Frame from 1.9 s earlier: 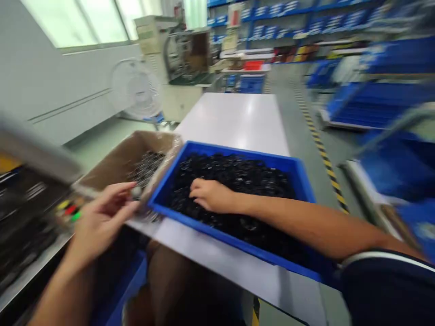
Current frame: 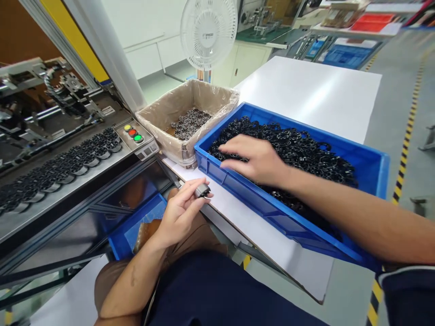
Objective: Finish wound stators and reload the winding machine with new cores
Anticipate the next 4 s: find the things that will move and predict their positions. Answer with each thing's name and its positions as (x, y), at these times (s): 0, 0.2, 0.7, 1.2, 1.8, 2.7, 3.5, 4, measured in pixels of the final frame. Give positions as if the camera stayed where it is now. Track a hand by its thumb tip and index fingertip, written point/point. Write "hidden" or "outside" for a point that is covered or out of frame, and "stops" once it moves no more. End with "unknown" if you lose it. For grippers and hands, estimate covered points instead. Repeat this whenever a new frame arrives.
silver laminated stator core: (201, 190) (188, 182) (174, 195) (200, 200) (196, 203) (126, 203) outside outside
black plastic end cap: (206, 192) (190, 187) (179, 193) (199, 199) (197, 201) hidden hidden hidden
black plastic end cap: hidden hidden (239, 147) (213, 197) (211, 201) hidden hidden hidden
left hand: (204, 197)/(206, 179) (189, 186)/(192, 173) (197, 197)/(190, 174) (222, 213)/(213, 181) (218, 214)/(212, 185) (153, 199)/(153, 182) (18, 219)/(8, 210) outside
right hand: (220, 162)/(219, 152) (243, 154)/(240, 153) (238, 149)/(234, 150) (214, 202)/(216, 204) (215, 204)/(206, 198) (212, 206)/(193, 192) unknown

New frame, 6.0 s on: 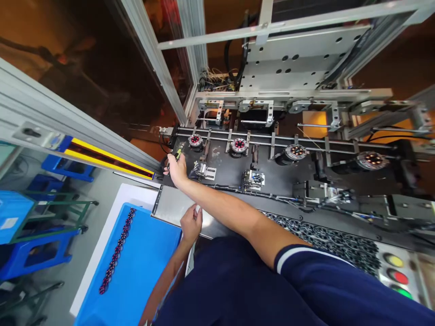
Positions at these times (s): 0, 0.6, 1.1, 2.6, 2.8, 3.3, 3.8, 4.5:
green and black wire cutters: hidden hidden (183, 174) (294, 191) (296, 182) (296, 177) (340, 210) (380, 191)

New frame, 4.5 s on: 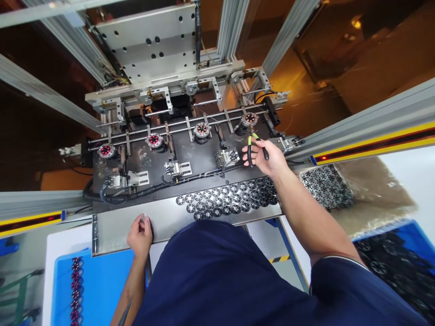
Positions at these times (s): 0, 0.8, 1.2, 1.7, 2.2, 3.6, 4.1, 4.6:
green and black wire cutters: (253, 142) (191, 214) (164, 216) stops
red wound stator: (106, 150) (106, 150) (106, 150) (106, 150) (110, 151) hidden (119, 234) (121, 236)
red wound stator: (154, 140) (154, 140) (154, 140) (154, 140) (155, 141) (152, 228) (129, 229) (135, 230)
left hand: (147, 217)/(142, 213) (148, 217)/(150, 216) (159, 226)/(167, 231) (108, 218)/(108, 216) (114, 160)/(113, 151) unknown
right hand: (254, 140)/(250, 140) (195, 229)/(182, 209) (161, 236)/(164, 212) (167, 176)/(164, 162) (160, 146)/(154, 141) (160, 225)/(160, 224) (136, 231)/(134, 226) unknown

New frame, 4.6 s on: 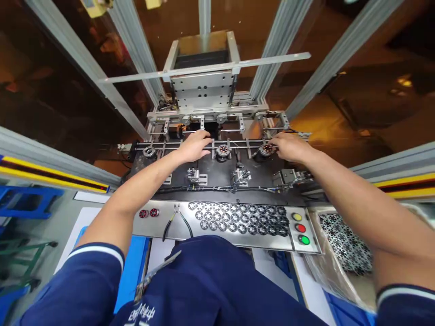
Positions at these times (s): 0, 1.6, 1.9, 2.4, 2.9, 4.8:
copper wound stator: (223, 149) (217, 165) (215, 168) (203, 176) (183, 178) (137, 224)
left hand: (207, 153)/(210, 145) (215, 173)/(209, 162) (213, 177)/(206, 164) (203, 183)/(193, 172) (185, 185)/(172, 176) (142, 222)/(131, 224)

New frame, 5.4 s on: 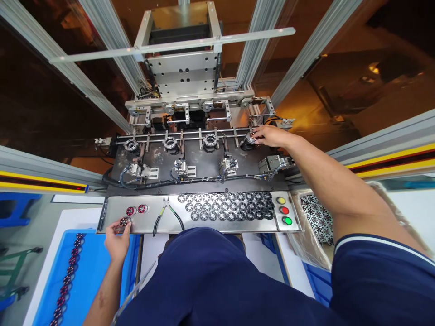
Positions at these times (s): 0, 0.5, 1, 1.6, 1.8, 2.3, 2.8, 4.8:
silver laminated stator core: (195, 216) (195, 216) (195, 216) (193, 217) (192, 218) (190, 219) (190, 226) (129, 143)
copper wound stator: (254, 137) (255, 136) (256, 135) (162, 209) (142, 223) (139, 222) stops
left hand: (131, 220)/(119, 221) (130, 220)/(120, 221) (130, 220)/(121, 221) (136, 221)/(128, 215) (129, 229)/(122, 215) (152, 215)/(148, 205) (151, 232)/(146, 222) (125, 215)/(120, 207)

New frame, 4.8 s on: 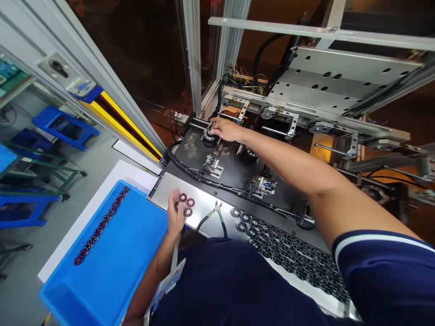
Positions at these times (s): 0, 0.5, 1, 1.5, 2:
left hand: (181, 199)/(175, 187) (184, 200)/(177, 190) (185, 200)/(178, 190) (185, 202)/(175, 191) (218, 226)/(213, 211)

